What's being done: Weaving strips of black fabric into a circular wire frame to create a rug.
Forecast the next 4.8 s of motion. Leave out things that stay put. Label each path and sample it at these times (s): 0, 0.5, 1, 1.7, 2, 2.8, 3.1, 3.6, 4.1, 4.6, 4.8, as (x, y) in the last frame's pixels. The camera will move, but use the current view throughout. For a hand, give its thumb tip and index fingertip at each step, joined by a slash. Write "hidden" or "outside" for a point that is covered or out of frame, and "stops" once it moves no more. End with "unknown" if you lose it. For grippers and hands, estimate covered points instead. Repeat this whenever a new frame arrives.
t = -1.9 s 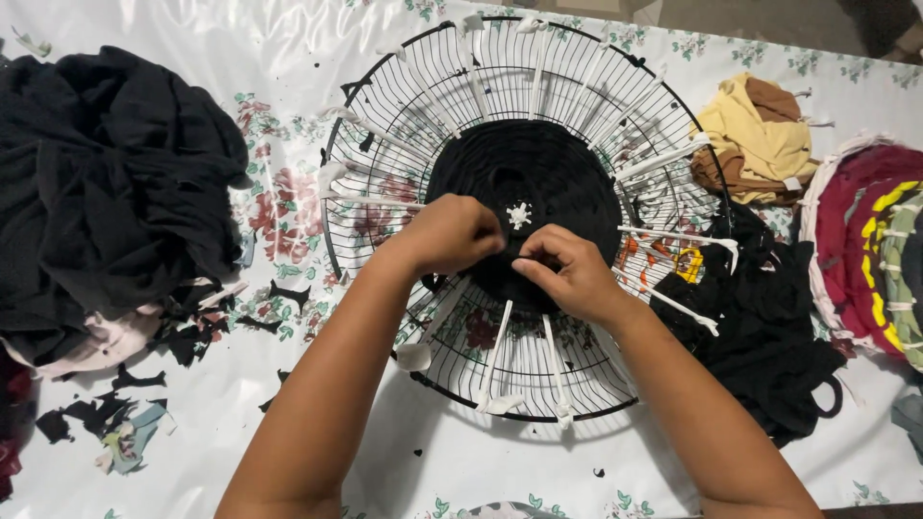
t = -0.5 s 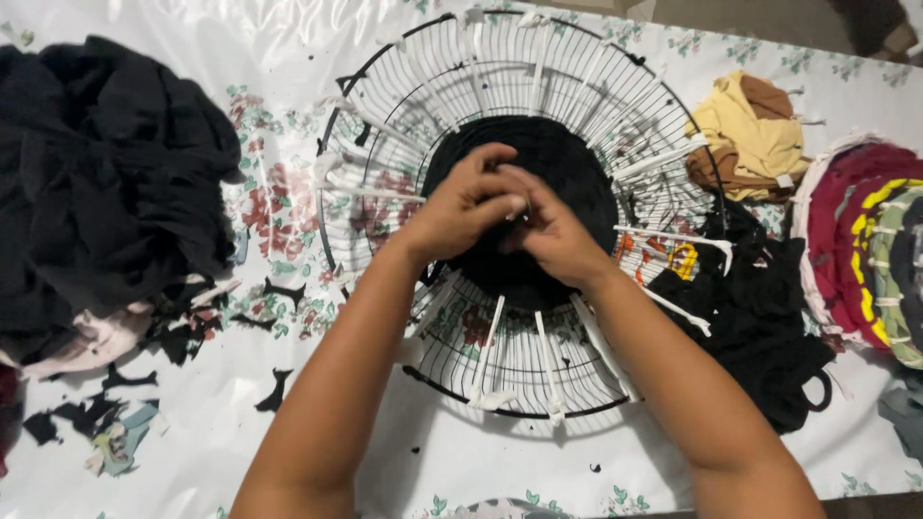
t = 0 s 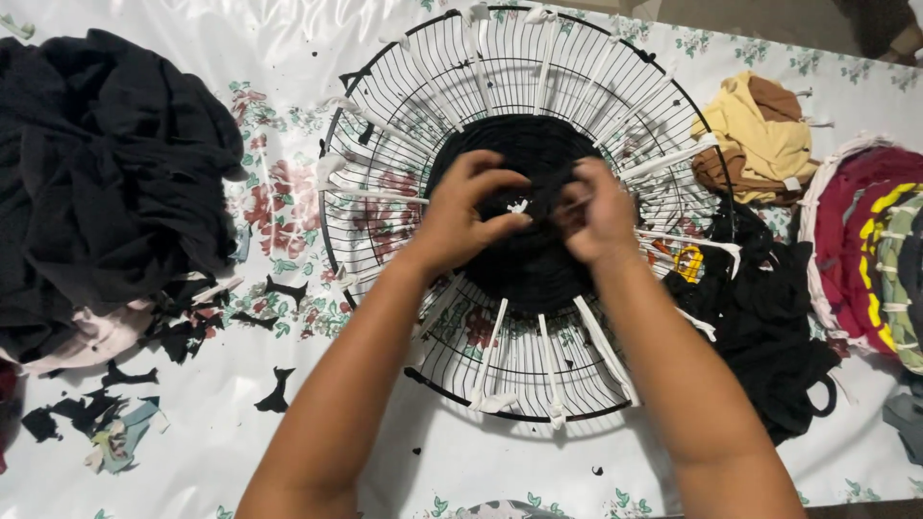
black fabric strip: (548, 195) (475, 229) (511, 210) (494, 271) (507, 261) (516, 261) (536, 275) (550, 258) (560, 270) (522, 275) (503, 308)
left hand: (530, 226)/(529, 192) (456, 254)/(451, 194) (500, 228)/(503, 214) (474, 278)/(481, 264) (477, 275)/(484, 258) (485, 282)/(488, 273) (504, 315)/(512, 299) (485, 332)/(488, 322) (492, 287)/(494, 266) (485, 335)/(488, 323) (470, 329)/(474, 320)
right hand: (582, 165)/(589, 170) (497, 193)/(524, 154) (495, 213)/(489, 196) (488, 295)/(488, 256) (527, 265)/(535, 265) (536, 267)/(538, 217) (561, 298)/(554, 242) (575, 263)/(577, 241) (601, 234)/(605, 222) (547, 312)/(529, 277) (534, 353)/(515, 331)

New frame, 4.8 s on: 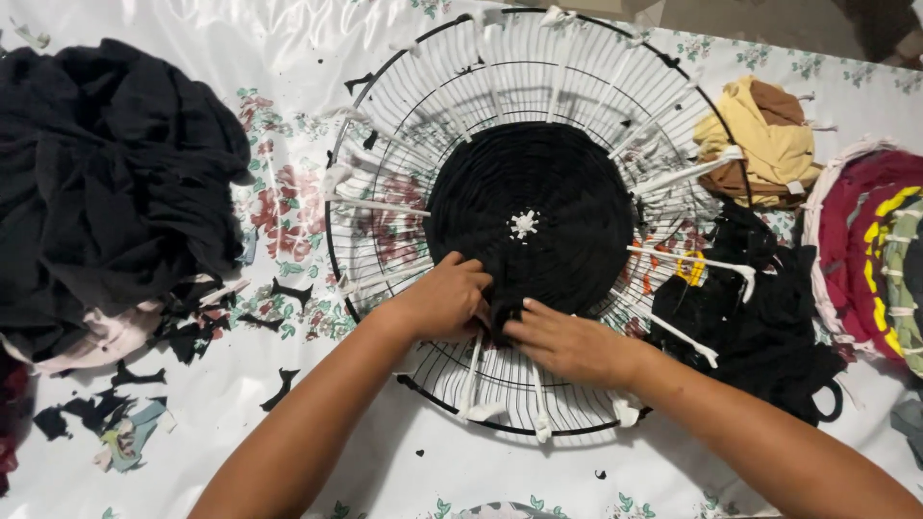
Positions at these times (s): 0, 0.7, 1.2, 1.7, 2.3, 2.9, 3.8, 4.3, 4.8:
black fabric strip: (503, 314) (560, 309) (558, 313) (594, 281) (567, 295) (536, 306) (537, 281) (535, 276) (481, 331)
left hand: (470, 335)/(475, 326) (478, 333)/(498, 283) (487, 351)/(504, 260) (476, 357)/(507, 260) (469, 342)/(500, 254) (469, 310)/(484, 269) (452, 298)/(464, 285) (461, 322)/(467, 311) (447, 308)/(462, 302)
right hand: (535, 358)/(515, 337) (623, 308)/(589, 293) (561, 335)/(554, 281) (614, 249)/(610, 242) (571, 266)/(571, 251) (579, 338)/(539, 314) (563, 298)/(555, 264) (568, 264)/(555, 232) (511, 367)/(491, 346)

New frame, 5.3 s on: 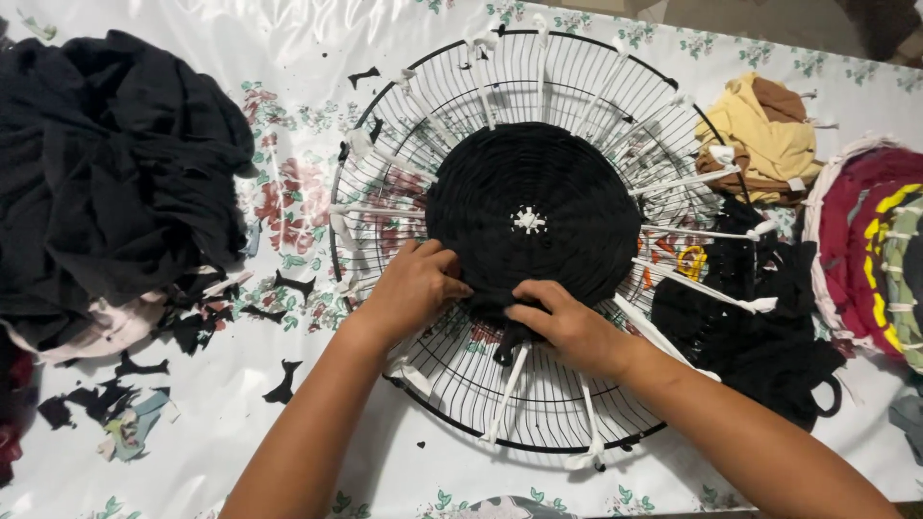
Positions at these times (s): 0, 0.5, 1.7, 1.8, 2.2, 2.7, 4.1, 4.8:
black fabric strip: (505, 329) (573, 315) (518, 326) (520, 324) (527, 320) (569, 307) (579, 288) (647, 241)
left hand: (448, 297)/(468, 293) (457, 289)/(480, 270) (455, 298)/(488, 311) (447, 306)/(487, 305) (455, 293)/(498, 288) (447, 290)/(492, 295) (496, 314)/(519, 296) (488, 320)/(531, 304)
right hand: (538, 339)/(517, 317) (638, 282)/(619, 276) (525, 348)/(530, 342) (527, 348)/(530, 341) (526, 354)/(536, 332) (596, 292)/(606, 299) (598, 277)/(587, 261) (694, 209)/(687, 231)

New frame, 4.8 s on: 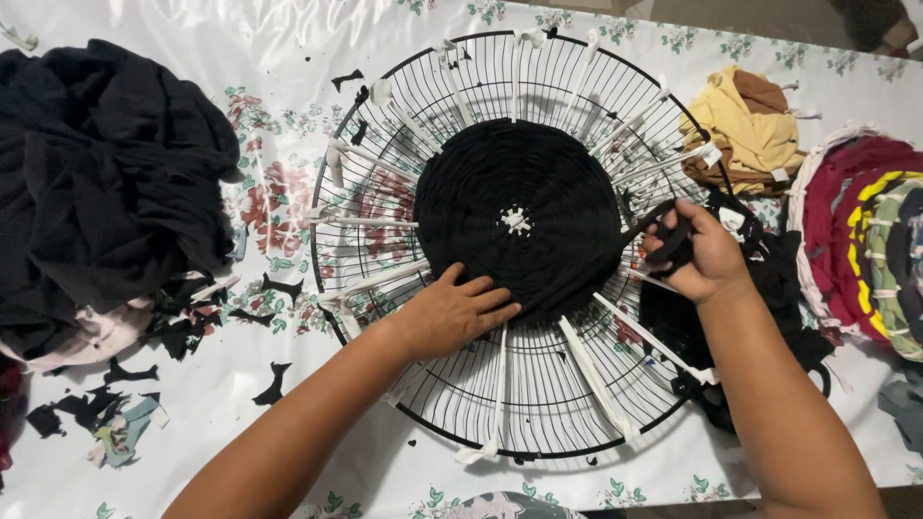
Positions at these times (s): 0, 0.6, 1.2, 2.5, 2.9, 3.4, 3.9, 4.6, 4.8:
circular wire frame with black woven rug: (513, 221) (519, 222) (518, 222) (526, 227) (524, 234) (527, 228) (534, 228) stops
black fabric strip: (635, 238) (507, 311) (517, 333) (585, 323) (577, 323) (531, 331) (490, 312) (519, 326) (536, 328)
left hand: (478, 321)/(520, 304) (485, 334)/(495, 330) (482, 331)/(482, 328) (474, 304)/(493, 254) (466, 315)/(499, 271) (504, 334)/(499, 323) (453, 291)/(461, 277) (475, 330)/(478, 320) (472, 324)/(464, 325)
right hand: (679, 205)/(673, 226) (548, 306)/(524, 291) (574, 350)/(548, 340) (599, 319)/(603, 266) (588, 334)/(582, 315) (548, 343)/(543, 333) (507, 332)/(504, 316) (547, 367)/(537, 341) (565, 338)/(561, 324)

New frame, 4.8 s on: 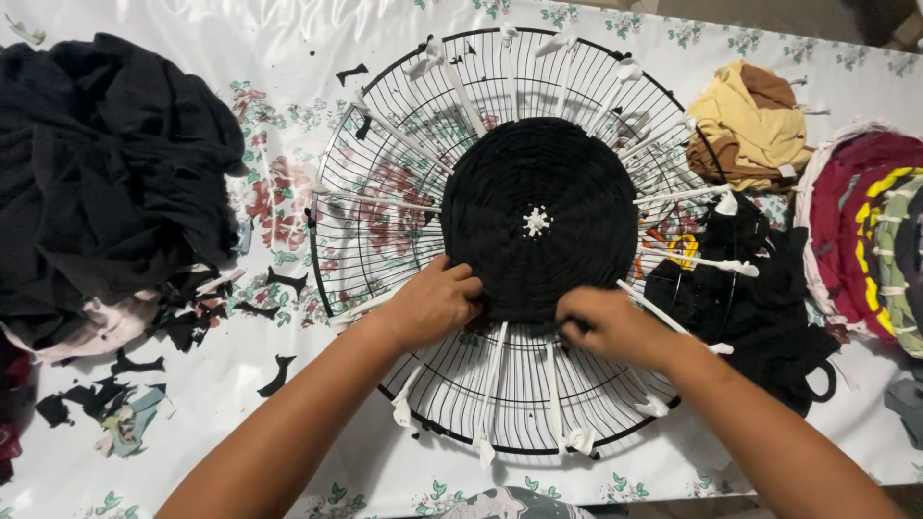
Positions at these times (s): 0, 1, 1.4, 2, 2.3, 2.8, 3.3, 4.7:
black fabric strip: (537, 320) (539, 277) (514, 276) (481, 310) (575, 309) (590, 296) (612, 270) (573, 322)
left hand: (473, 316)/(464, 317) (461, 303)/(476, 265) (456, 309)/(472, 299) (451, 307)/(467, 295) (460, 294)/(499, 268) (474, 314)/(483, 302) (525, 333)/(536, 327) (483, 313)/(495, 306)
right hand: (565, 331)/(561, 317) (582, 274)/(574, 246) (532, 272)/(525, 249) (508, 347)/(512, 346) (599, 301)/(568, 288) (581, 313)/(581, 306) (592, 282)/(592, 272) (602, 314)/(586, 312)

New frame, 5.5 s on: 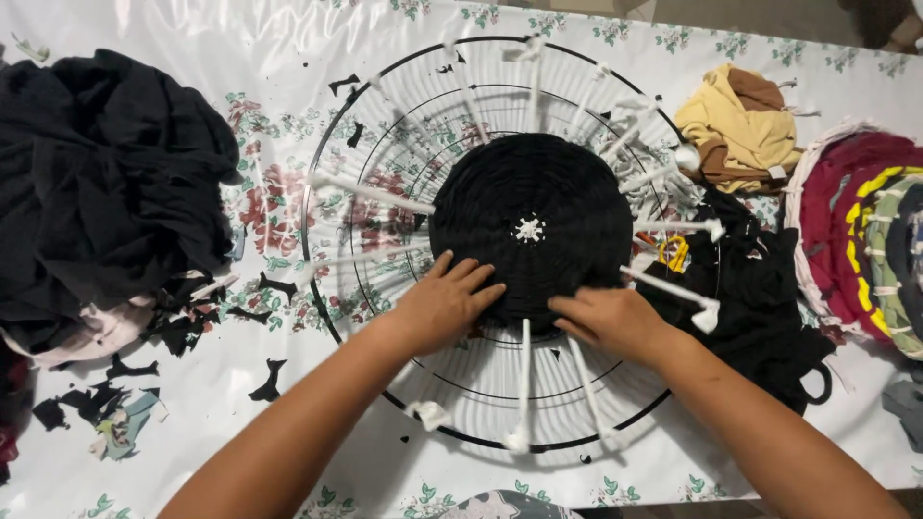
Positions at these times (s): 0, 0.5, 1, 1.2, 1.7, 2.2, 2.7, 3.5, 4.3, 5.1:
circular wire frame with black woven rug: (529, 229) (530, 232) (524, 232) (527, 232) (526, 233) (530, 239) (529, 236) (526, 237) (527, 236) (522, 250)
black fabric strip: (548, 320) (563, 318) (587, 298) (578, 308) (579, 325) (513, 346) (512, 348) (531, 351) (654, 254) (573, 334)
left hand: (472, 322)/(501, 282) (420, 278)/(462, 291) (413, 280)/(436, 282) (433, 277)/(466, 253) (504, 339)/(502, 336) (487, 332)/(482, 335) (477, 335)/(489, 330) (469, 334)/(490, 326) (473, 329)/(502, 290) (468, 334)/(474, 321)
right hand: (563, 325)/(557, 297) (594, 308)/(584, 285) (631, 289)/(610, 269) (614, 291)/(595, 272) (585, 311)/(568, 297) (548, 363)/(526, 354) (550, 341)/(545, 330) (617, 287)/(616, 289) (681, 235)/(681, 242) (569, 331)/(581, 312)

